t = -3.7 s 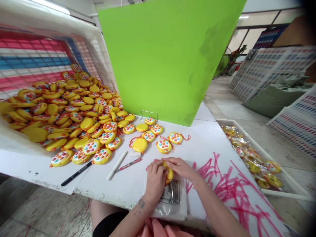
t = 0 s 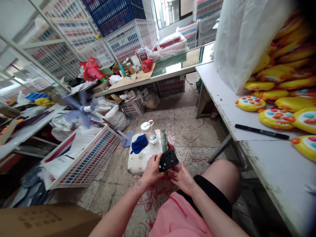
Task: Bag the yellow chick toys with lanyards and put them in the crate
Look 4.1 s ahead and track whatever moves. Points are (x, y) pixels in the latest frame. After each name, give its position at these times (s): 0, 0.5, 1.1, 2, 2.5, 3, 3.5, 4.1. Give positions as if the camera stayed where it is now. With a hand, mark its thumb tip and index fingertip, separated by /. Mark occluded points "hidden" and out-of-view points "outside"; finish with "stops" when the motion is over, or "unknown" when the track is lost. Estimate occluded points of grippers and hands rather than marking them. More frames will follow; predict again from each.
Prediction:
black smartphone: (168, 161) (169, 161) (153, 157) (155, 155) hidden hidden hidden hidden
left hand: (161, 172)/(161, 153) (163, 172)/(163, 154) (149, 167)/(147, 151) (152, 159)/(154, 146) unknown
right hand: (182, 161)/(171, 163) (197, 159)/(184, 157) (197, 160)/(187, 158) (194, 152)/(184, 153) unknown

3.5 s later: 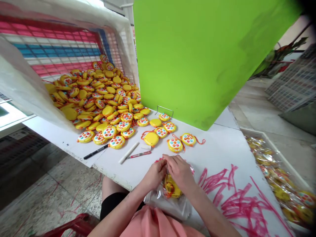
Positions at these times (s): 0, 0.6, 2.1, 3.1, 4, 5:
yellow chick toy with lanyard: (172, 186) (173, 181) (221, 149) hidden hidden hidden
yellow chick toy with lanyard: (175, 144) (175, 144) (175, 144) (190, 153) (175, 169) (174, 185)
clear plastic bag: (172, 184) (174, 179) (226, 150) hidden hidden hidden
left hand: (169, 167)/(174, 166) (166, 162)/(167, 163) (170, 180)/(174, 169) (174, 172)/(175, 170) (174, 170)/(175, 169) (172, 165)/(171, 164)
right hand: (169, 162)/(162, 156) (219, 159)/(218, 154) (237, 152)/(241, 148) (191, 158)/(188, 147) (182, 161)/(179, 159) (185, 161)/(183, 153)

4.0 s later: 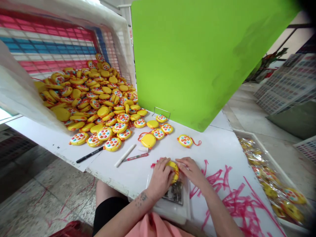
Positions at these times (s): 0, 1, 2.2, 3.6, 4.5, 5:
yellow chick toy with lanyard: (173, 171) (172, 187) (175, 187) hidden hidden hidden
yellow chick toy with lanyard: (185, 140) (185, 140) (185, 140) (185, 140) (194, 160) (196, 174)
right hand: (180, 163)/(177, 161) (184, 163)/(181, 155) unknown

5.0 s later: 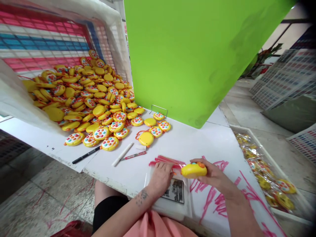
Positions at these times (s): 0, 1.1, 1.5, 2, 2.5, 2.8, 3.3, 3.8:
yellow chick toy with lanyard: (194, 170) (176, 173) (175, 181) (183, 181) (173, 183) stops
clear plastic bag: (171, 184) (173, 184) (173, 179) (179, 175) (171, 181) stops
left hand: (172, 172)/(174, 167) (169, 168)/(172, 169) (168, 162)/(166, 155) (174, 164)/(168, 163) (167, 163)/(169, 163) (166, 165)/(170, 164) (165, 165)/(168, 165) (167, 164)/(170, 163)
right hand: (196, 173)/(192, 159) (183, 163)/(178, 155) (184, 157)/(179, 150) (191, 158)/(186, 150) (167, 160)/(162, 151) (165, 161)/(157, 157) (189, 150)/(187, 149) (165, 160)/(160, 157)

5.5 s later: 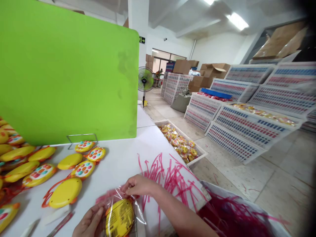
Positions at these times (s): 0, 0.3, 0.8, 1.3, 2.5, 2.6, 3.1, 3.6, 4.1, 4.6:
yellow chick toy with lanyard: (119, 219) (122, 215) (121, 218) (128, 201) hidden hidden hidden hidden hidden hidden
yellow chick toy with lanyard: (65, 192) (65, 192) (65, 192) (65, 192) (65, 192) (65, 192) (64, 208) (113, 185) (117, 205) outside
clear plastic bag: (120, 212) (121, 211) (121, 218) (128, 202) hidden hidden hidden hidden hidden hidden
clear plastic bag: hidden hidden hidden outside (119, 231) (119, 230) (120, 232) (119, 231) (117, 233) (119, 235)
left hand: (107, 209)/(106, 200) (104, 209)/(105, 200) (96, 215)/(97, 223) (110, 214)/(105, 213) (116, 223)/(115, 220) (116, 215)/(115, 212) (112, 212)/(116, 207) (114, 210)/(116, 209) (112, 208)/(114, 206) (112, 212)/(114, 215)
right hand: (126, 196)/(122, 193) (128, 191)/(125, 190) (131, 188)/(128, 188) (136, 179)/(137, 179) (89, 201)/(88, 195) (94, 193)/(92, 191) (64, 221)/(54, 200) (112, 183)/(111, 173) (123, 188)/(124, 191) (122, 190)/(119, 183)

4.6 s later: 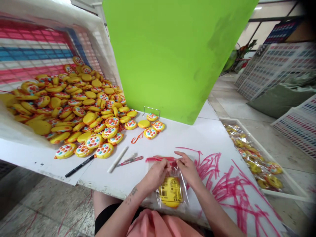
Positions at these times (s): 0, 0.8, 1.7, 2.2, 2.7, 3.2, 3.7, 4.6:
yellow chick toy with lanyard: (171, 192) (169, 180) (170, 179) (169, 178) (168, 176) stops
clear plastic bag: (171, 186) (169, 178) (169, 177) stops
pink peel-off strip: hidden hidden (177, 153) (198, 155) hidden hidden hidden hidden
left hand: (168, 169)/(169, 171) (159, 161)/(159, 165) (160, 161)/(163, 160) (160, 162)/(161, 163) (158, 162)/(160, 161) (157, 164)/(162, 161) (158, 163)/(162, 161) (158, 163)/(158, 169)
right hand: (176, 159)/(174, 153) (171, 157)/(166, 151) (183, 146)/(186, 143) (197, 145)/(198, 142) (175, 160)/(173, 158) (181, 163)/(179, 164) (176, 159)/(174, 149) (175, 161)/(175, 162)

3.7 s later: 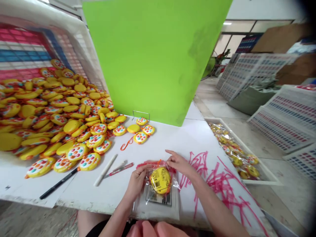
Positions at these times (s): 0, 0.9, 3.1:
left hand: (149, 169)/(153, 167) (149, 169)/(149, 175) unknown
right hand: (167, 163)/(165, 152) (166, 164)/(166, 165) (137, 133)/(138, 130)

